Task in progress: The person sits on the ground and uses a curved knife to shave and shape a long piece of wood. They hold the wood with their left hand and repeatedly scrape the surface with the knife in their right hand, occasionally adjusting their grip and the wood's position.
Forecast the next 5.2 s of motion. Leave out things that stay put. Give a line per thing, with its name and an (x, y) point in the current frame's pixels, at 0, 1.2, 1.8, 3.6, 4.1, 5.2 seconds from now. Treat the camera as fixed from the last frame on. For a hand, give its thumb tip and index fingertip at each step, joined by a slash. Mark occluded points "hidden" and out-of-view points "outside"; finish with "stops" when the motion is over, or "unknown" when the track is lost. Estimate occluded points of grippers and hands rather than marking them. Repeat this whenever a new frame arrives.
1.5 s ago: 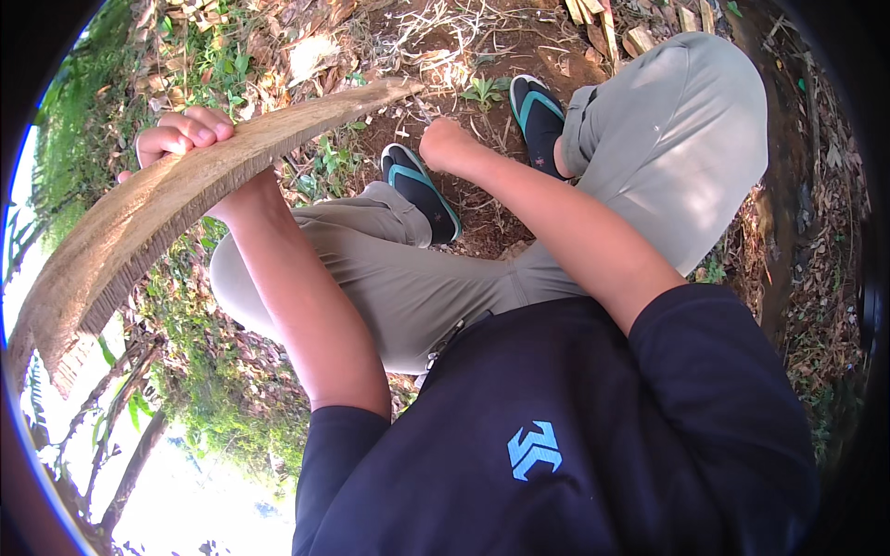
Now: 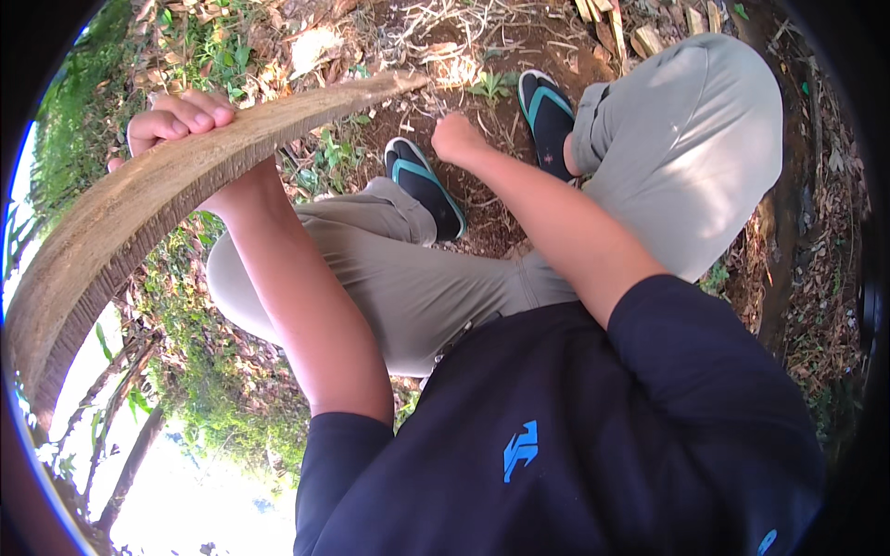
long tapered wooden plank: (188, 170) (174, 197) (143, 99) (156, 63) (167, 15) (176, 18)
curved knife: hidden (415, 100) outside outside outside (407, 29)
left hand: (112, 172)/(177, 128) (112, 167)/(169, 145) (104, 85)/(141, 74) (57, 133)/(102, 69) (167, 4)/(149, 0) (168, 3)/outside
right hand: (443, 132)/(447, 135) (424, 114)/(435, 118) (490, 9)/(498, 8) outside (507, 6)/(499, 6) (450, 55)/(444, 52)

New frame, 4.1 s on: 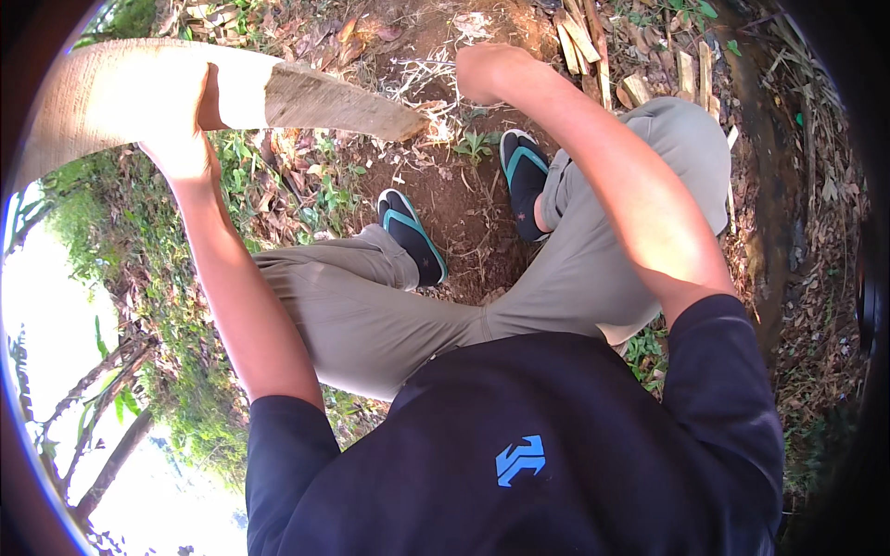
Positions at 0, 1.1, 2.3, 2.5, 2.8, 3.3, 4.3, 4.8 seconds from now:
long tapered wooden plank: (195, 86) (203, 95) (154, 181) (155, 163) (158, 160) (222, 318) (161, 123) (171, 142)
curved knife: (448, 64) (395, 106) (400, 145) (394, 139) (381, 133) (399, 174) (398, 118) (391, 128)
left hand: (194, 77)/(177, 67) (196, 82)/(177, 71) (92, 225)/(113, 167) (91, 204)/(115, 163) (88, 196)/(105, 150) (226, 342)/(232, 272) (191, 123)/(197, 114) (123, 198)/(160, 143)
right hand: (484, 82)/(479, 79) (428, 134)/(426, 128) (425, 169)/(442, 179) (421, 169)/(432, 177) (409, 158)/(417, 165) (417, 188)/(435, 186) (416, 127)/(429, 127) (409, 142)/(423, 144)

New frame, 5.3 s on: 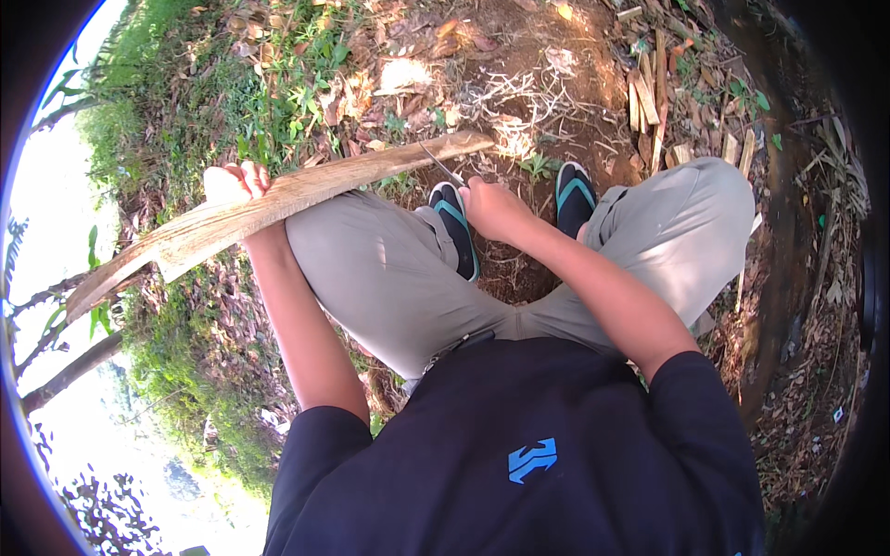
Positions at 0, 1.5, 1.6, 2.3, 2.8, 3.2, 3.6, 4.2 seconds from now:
long tapered wooden plank: (257, 208) (308, 202) (306, 169) (296, 177) (301, 197) (339, 244) (365, 278) (403, 309)
curved knife: (451, 174) (556, 173) (563, 161) (563, 175) (518, 91) (504, 176) (484, 172) (500, 190)
left hand: (225, 166)/(234, 188) (352, 209)/(356, 150) (338, 176)/(337, 133) (347, 177)/(339, 142) (350, 200)/(345, 156) (379, 266)/(375, 199) (400, 301)/(394, 243) (402, 318)/(422, 286)
right hand: (466, 188)/(480, 197) (558, 200)/(569, 196) (561, 188)/(572, 183) (558, 212)/(563, 217) (516, 119)/(518, 135) (521, 181)/(525, 197) (508, 189)/(519, 200) (521, 202)/(534, 216)

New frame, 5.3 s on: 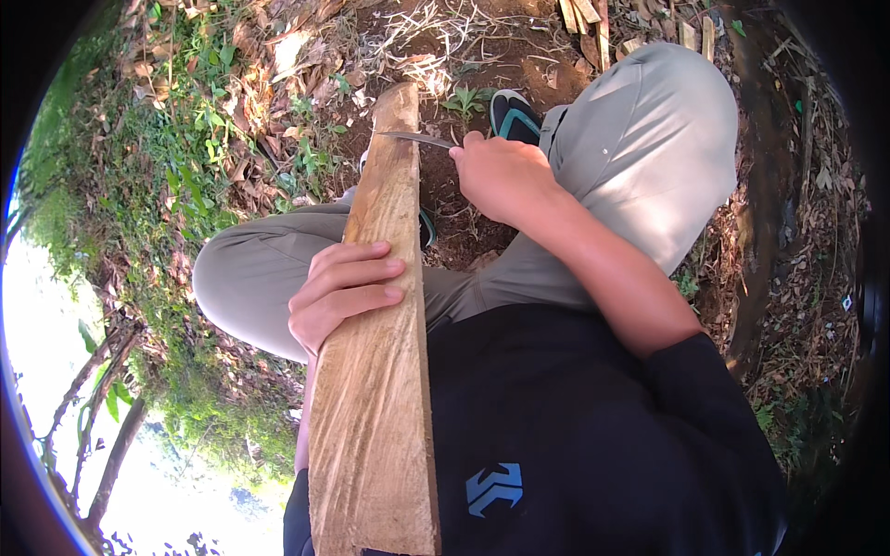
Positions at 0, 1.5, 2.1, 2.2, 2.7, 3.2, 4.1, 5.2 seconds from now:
long tapered wooden plank: (375, 327) (398, 315) (386, 325) (387, 325) (382, 326) (390, 323) (384, 319) (396, 324)
curved knife: (434, 140) (442, 160) (441, 160) (444, 161) (440, 151) (433, 149) (429, 143) (449, 136)
left hand: (401, 328)/(395, 289) (351, 189)/(377, 175) (404, 199)/(379, 169) (427, 206)/(377, 169) (395, 198)/(368, 174) (392, 201)/(368, 178) (382, 199)/(368, 179) (406, 206)/(369, 183)
right hand: (460, 151)/(483, 162) (467, 173)/(485, 183) (465, 177)/(481, 186) (465, 177)/(480, 186) (458, 169)/(475, 175) (464, 170)/(472, 171) (459, 174)/(466, 168) (457, 150)/(479, 146)

